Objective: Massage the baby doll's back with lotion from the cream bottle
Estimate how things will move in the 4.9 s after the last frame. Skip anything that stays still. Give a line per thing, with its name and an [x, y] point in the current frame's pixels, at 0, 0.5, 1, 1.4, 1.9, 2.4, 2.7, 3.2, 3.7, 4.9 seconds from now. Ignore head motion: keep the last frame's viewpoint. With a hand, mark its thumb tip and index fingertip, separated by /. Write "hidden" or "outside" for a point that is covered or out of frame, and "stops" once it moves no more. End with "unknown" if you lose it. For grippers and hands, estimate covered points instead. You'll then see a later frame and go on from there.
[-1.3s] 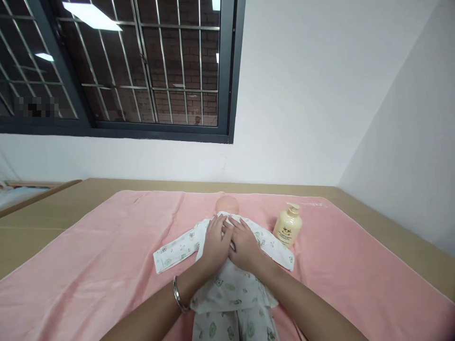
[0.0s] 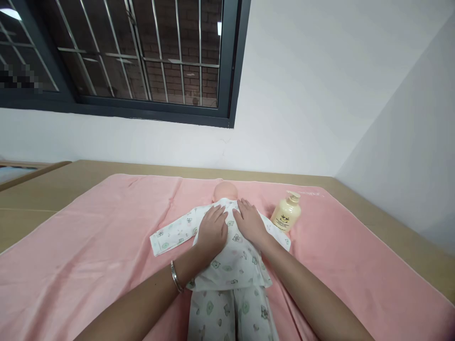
left hand: [222, 219]/[228, 211] [220, 214]/[219, 203] [226, 224]/[227, 210] [219, 213]/[220, 204] [221, 214]/[220, 202] [222, 215]/[221, 203] [222, 210]/[220, 201] [219, 213]/[222, 205] [220, 212]/[222, 202] [209, 212]/[212, 203]
right hand: [234, 210]/[237, 201] [225, 230]/[225, 211] [232, 215]/[229, 202] [231, 214]/[230, 205] [230, 215]/[230, 204] [231, 213]/[231, 202] [228, 227]/[227, 211] [231, 223]/[230, 211] [232, 222]/[230, 212] [224, 224]/[222, 208]

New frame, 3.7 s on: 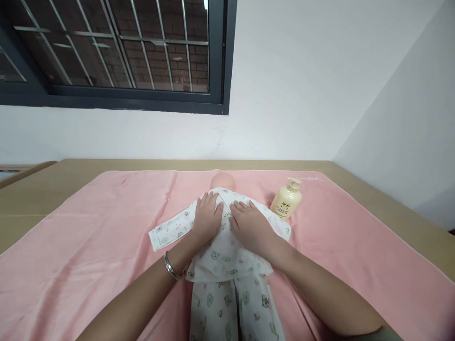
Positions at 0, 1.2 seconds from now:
left hand: [220, 204]/[220, 194] [208, 204]/[211, 195]
right hand: [233, 212]/[230, 203] [224, 215]/[221, 200]

